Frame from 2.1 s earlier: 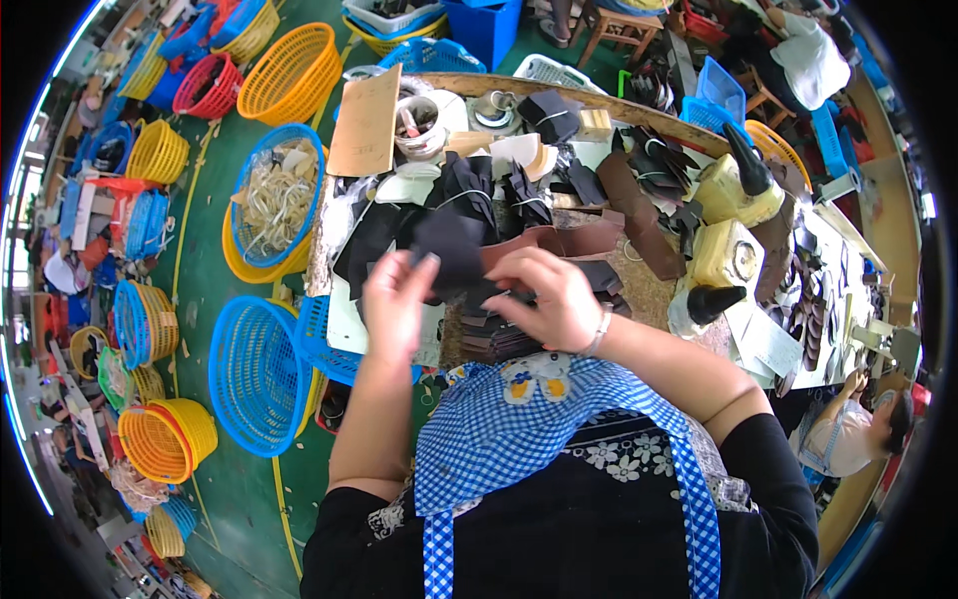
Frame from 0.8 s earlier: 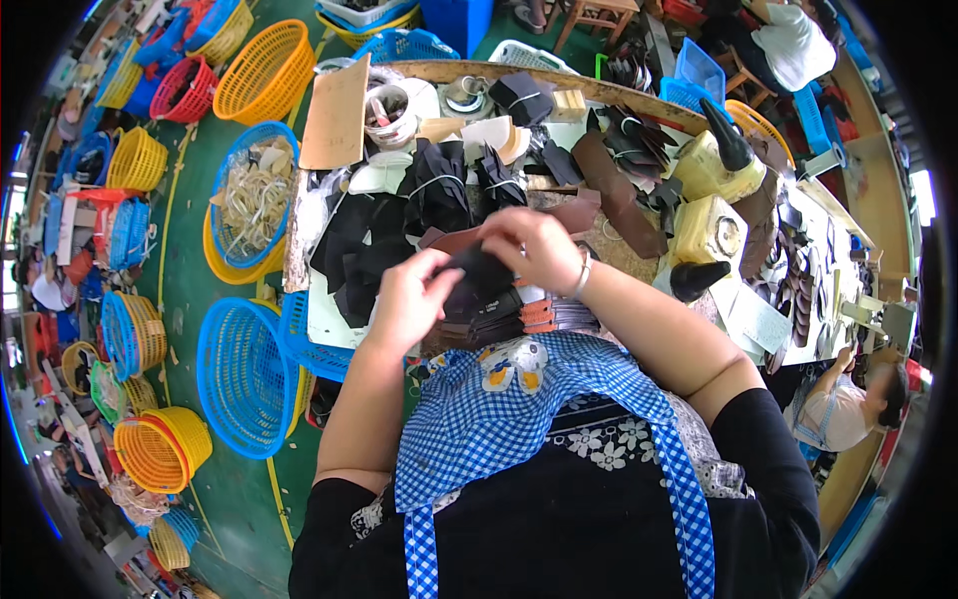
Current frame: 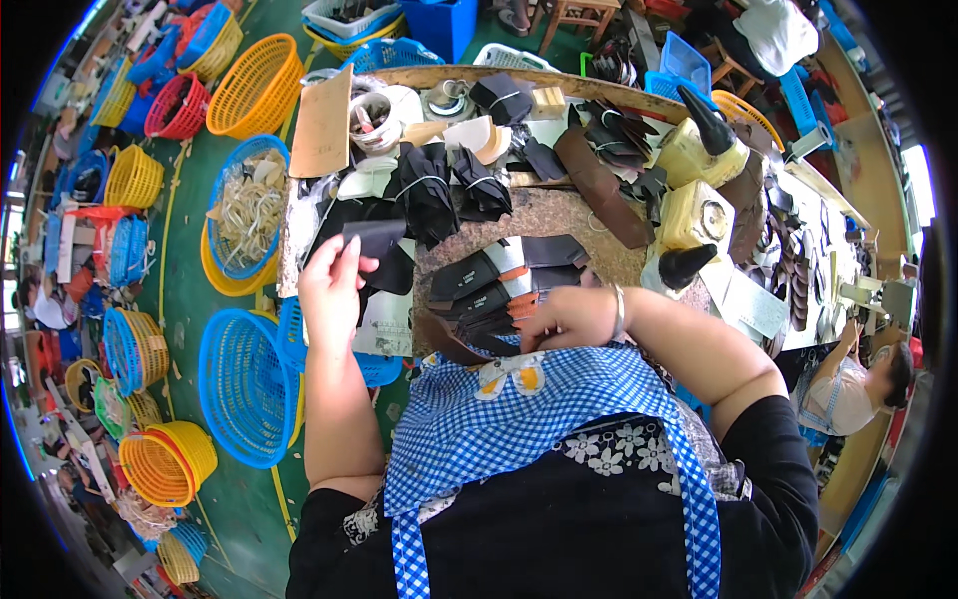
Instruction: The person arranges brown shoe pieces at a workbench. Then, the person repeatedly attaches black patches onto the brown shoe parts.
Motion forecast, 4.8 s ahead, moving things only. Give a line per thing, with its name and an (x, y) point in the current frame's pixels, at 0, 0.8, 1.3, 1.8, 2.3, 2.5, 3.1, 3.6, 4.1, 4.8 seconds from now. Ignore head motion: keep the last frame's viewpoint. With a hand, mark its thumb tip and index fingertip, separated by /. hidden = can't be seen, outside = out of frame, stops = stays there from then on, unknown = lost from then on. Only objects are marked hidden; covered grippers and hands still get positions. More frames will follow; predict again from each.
brown leather shoe piece: (457, 344) (511, 335) (516, 328) (518, 325) (513, 337) (513, 344) (562, 188) (597, 185) stops
black fabric patch: hidden hidden hidden hidden hidden hidden (383, 266) (387, 268) (446, 262) (457, 280)
left hand: (360, 248)/(357, 238) (492, 313)/(503, 304) (491, 311)/(498, 302) (509, 341)/(497, 309) (508, 356)/(506, 323) (508, 376)/(513, 325) (364, 246)/(355, 235) (377, 263)/(365, 253) (443, 265)/(452, 264) (466, 283)/(461, 291)
right hand: (542, 356)/(529, 354) (538, 345)/(513, 293) (535, 338)/(524, 301) (537, 342)/(533, 313) (554, 352)/(551, 328) (548, 355)/(547, 331) (595, 222)/(601, 218) (558, 220)/(566, 186) (466, 305)/(469, 253) (480, 301)/(468, 278)

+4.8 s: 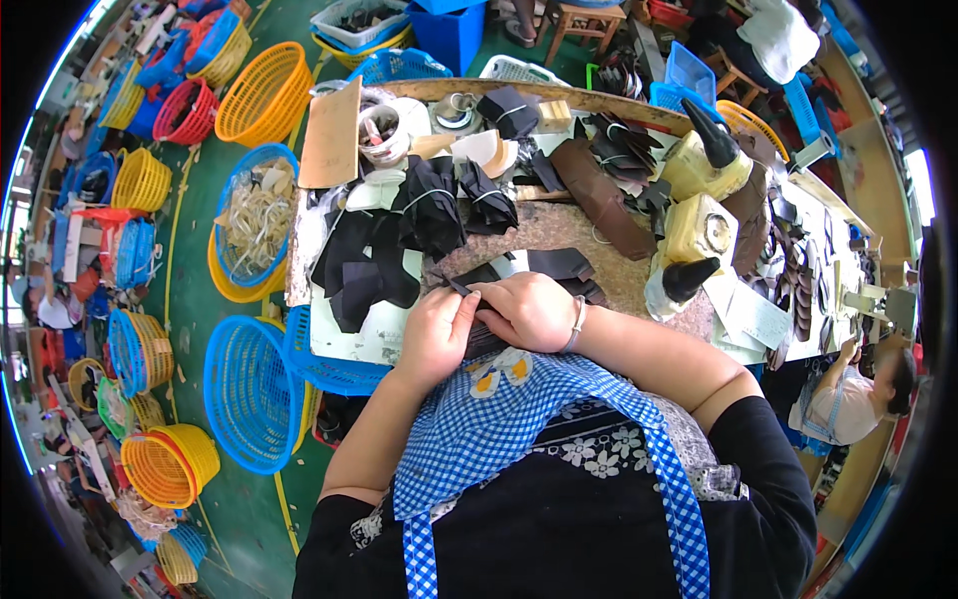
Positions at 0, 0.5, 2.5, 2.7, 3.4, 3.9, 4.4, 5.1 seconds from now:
black fabric patch: (464, 292) (462, 280) (343, 254) (395, 245) hidden hidden hidden hidden
brown leather shoe piece: (516, 267) (516, 267) (504, 289) (534, 356) (534, 330) (535, 324) (530, 340) (573, 171)
left hand: (473, 296)/(468, 303) (477, 291)/(475, 295) (340, 265)/(333, 257) (375, 261)/(374, 249) (520, 324)/(517, 306) (524, 336)/(514, 310) (530, 356)/(536, 334) (361, 297)/(352, 300)
right hand: (487, 314)/(475, 290) (491, 294)/(483, 283) (536, 277)/(521, 263) (561, 364)/(541, 361) (551, 341)/(544, 310) (551, 341)/(553, 312) (553, 371)/(535, 335) (550, 239)/(552, 207)

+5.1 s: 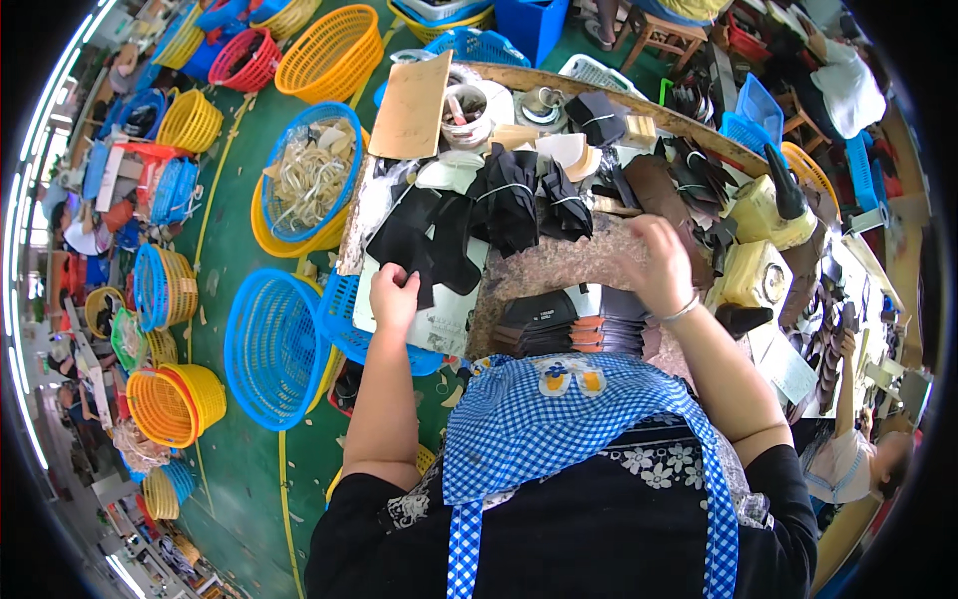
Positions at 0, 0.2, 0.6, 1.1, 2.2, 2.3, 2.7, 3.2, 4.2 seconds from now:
brown leather shoe piece: (659, 195) (674, 225) stops
black fabric patch: (415, 270) (482, 267) (501, 283) (521, 296) (556, 299) (557, 315) (555, 298) (568, 263) (558, 309)
left hand: (414, 276)/(404, 277) (484, 274)/(480, 278) (497, 286)/(505, 305) (524, 299)/(513, 308) (524, 271)/(504, 222) (542, 285)/(541, 251) (526, 259)/(526, 251) (495, 251)/(477, 245) (517, 279)/(515, 281)
right hand: (622, 257)/(631, 226) (527, 331)/(533, 295) (528, 328)/(529, 287) (537, 317)/(532, 296) (553, 287)/(559, 289) (548, 307)/(552, 300) (567, 287)/(561, 290) (585, 244)/(581, 255) (584, 291)/(573, 276)

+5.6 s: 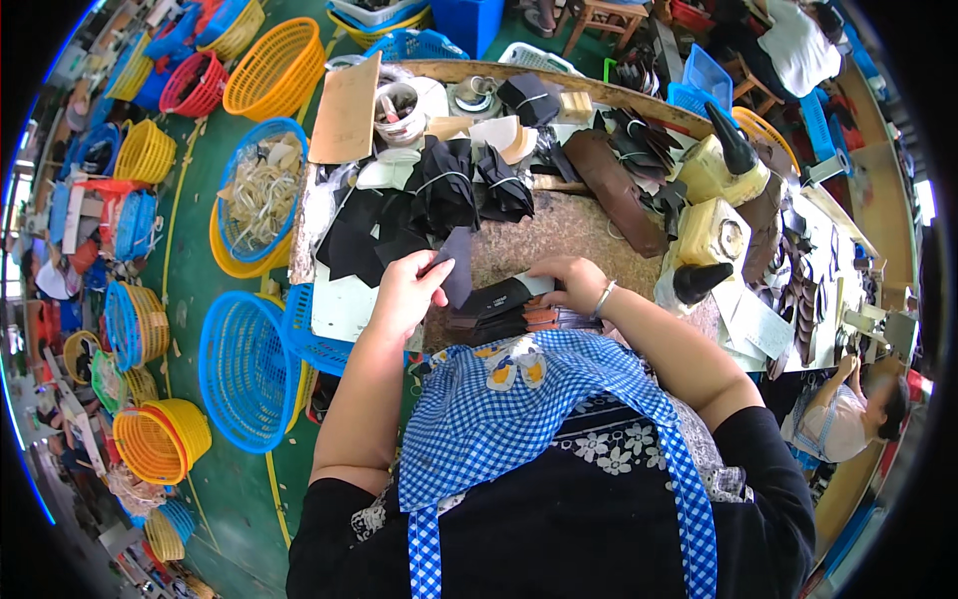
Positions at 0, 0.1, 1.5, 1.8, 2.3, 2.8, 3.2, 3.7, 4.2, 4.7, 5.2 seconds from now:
brown leather shoe piece: (516, 292) (516, 286) (533, 318) (531, 317) (531, 324) (556, 213) (600, 202) stops
black fabric patch: hidden hidden hidden hidden hidden (406, 256) (399, 246) (384, 220) hidden hidden hidden
brown leather shoe piece: hidden hidden hidden hidden hidden (528, 289) (504, 296) (500, 311) (520, 324) (537, 316) (540, 338)
left hand: (452, 268)/(453, 267) (448, 267)/(447, 265) (522, 336)/(516, 303) (520, 329)/(511, 297) (517, 336)/(516, 314) (395, 241)/(384, 230) (432, 266)/(439, 252) (362, 224)/(363, 227) (512, 293)/(519, 290) (530, 333)/(517, 298) (533, 360)/(535, 326)
right hand: (543, 302)/(530, 271) (542, 295)/(531, 270) (552, 337)/(551, 309) (555, 339)/(551, 309) (539, 355)/(533, 323) (589, 241)/(582, 209) (550, 315)/(523, 285) (550, 313)/(536, 306) (537, 315)/(526, 286) (557, 335)/(554, 302) (559, 366)/(551, 338)

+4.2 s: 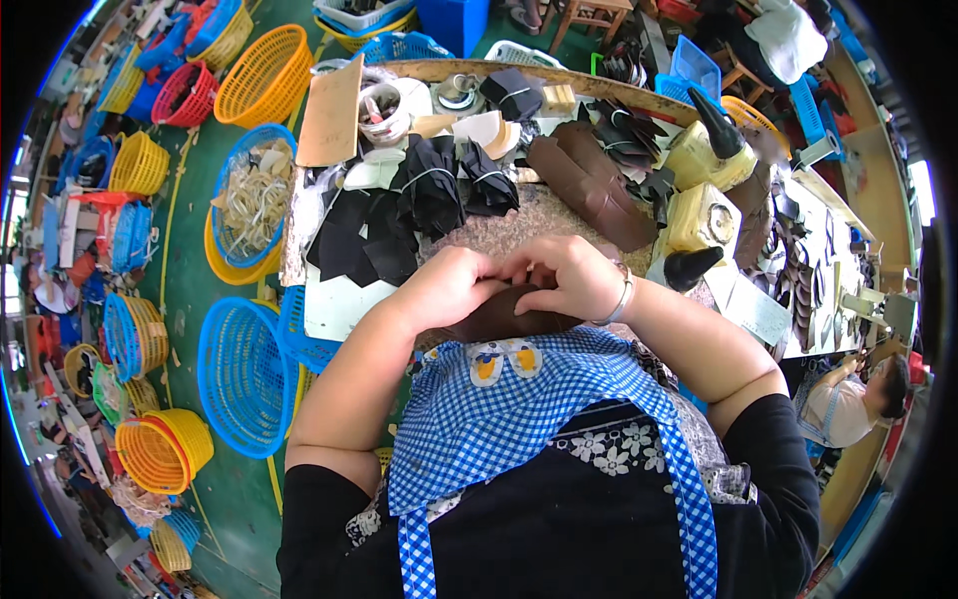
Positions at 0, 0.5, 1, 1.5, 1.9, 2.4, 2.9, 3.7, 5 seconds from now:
brown leather shoe piece: (506, 314) (524, 306) (527, 328) (573, 167) (593, 185) stops
black fabric patch: hidden hidden (385, 254) (389, 256) (387, 256) (374, 241) (491, 278) (388, 254) hidden
brown leather shoe piece: hidden hidden hidden (520, 297) (496, 283) (498, 296) (497, 294) (495, 291) (511, 323)
left hand: (499, 284)/(506, 281) (517, 323)/(503, 289) (521, 350)/(522, 316) (406, 271)/(383, 280) (398, 266)/(376, 275) (348, 269)/(344, 260) (481, 283)/(472, 269) (378, 267)/(379, 263) (502, 305)/(521, 298)
right hand: (523, 305)/(511, 276) (545, 325)/(541, 292) (547, 356)/(539, 328) (580, 218)/(582, 185) (537, 300)/(524, 270) (540, 302)/(525, 271) (488, 267)/(484, 255) (532, 318)/(515, 284) (536, 330)/(533, 288)

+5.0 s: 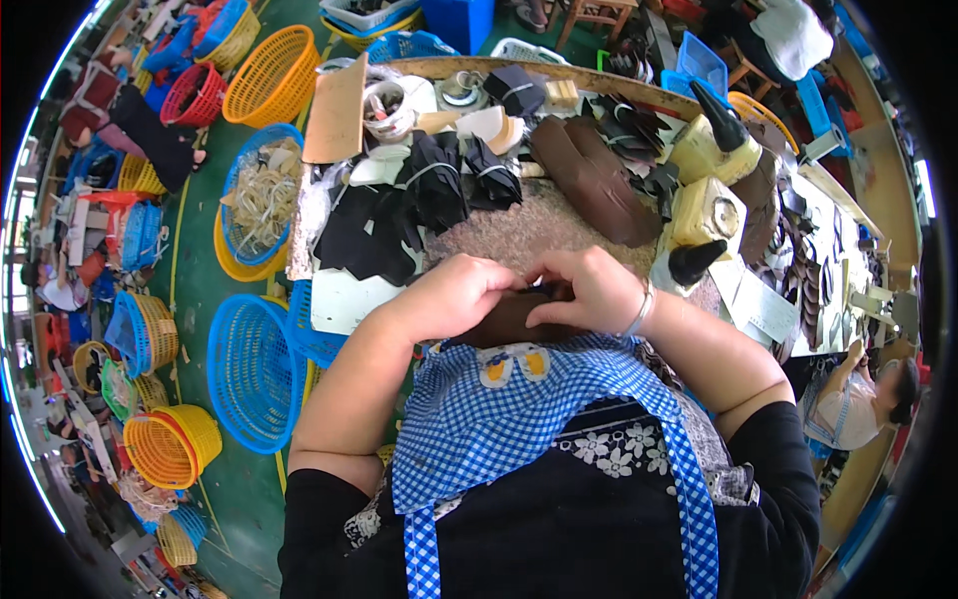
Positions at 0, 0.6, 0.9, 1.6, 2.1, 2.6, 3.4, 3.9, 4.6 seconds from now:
brown leather shoe piece: (513, 317) (527, 310) (524, 313) (562, 182) (592, 181) stops
black fabric patch: hidden hidden hidden (351, 222) (354, 254) (352, 248) (385, 207) hidden hidden
stack of dark shoe pieces: (506, 302) (506, 302) (506, 302) (506, 302) (508, 301) (518, 256) (532, 255) stops
left hand: (504, 299)/(523, 292) (519, 328)/(510, 280) (518, 331)/(505, 295) (369, 239)/(355, 235) (333, 250)/(327, 251) (334, 247)/(338, 240) (375, 222)/(376, 209) (507, 297)/(518, 290) (521, 329)/(516, 299)
right hand: (537, 324)/(534, 282) (549, 331)/(545, 296) (547, 336)/(544, 304) (589, 224)/(590, 183) (539, 315)/(516, 291) (557, 276)/(548, 242) (558, 328)/(545, 321) (536, 315)/(529, 272) (549, 321)/(551, 293)

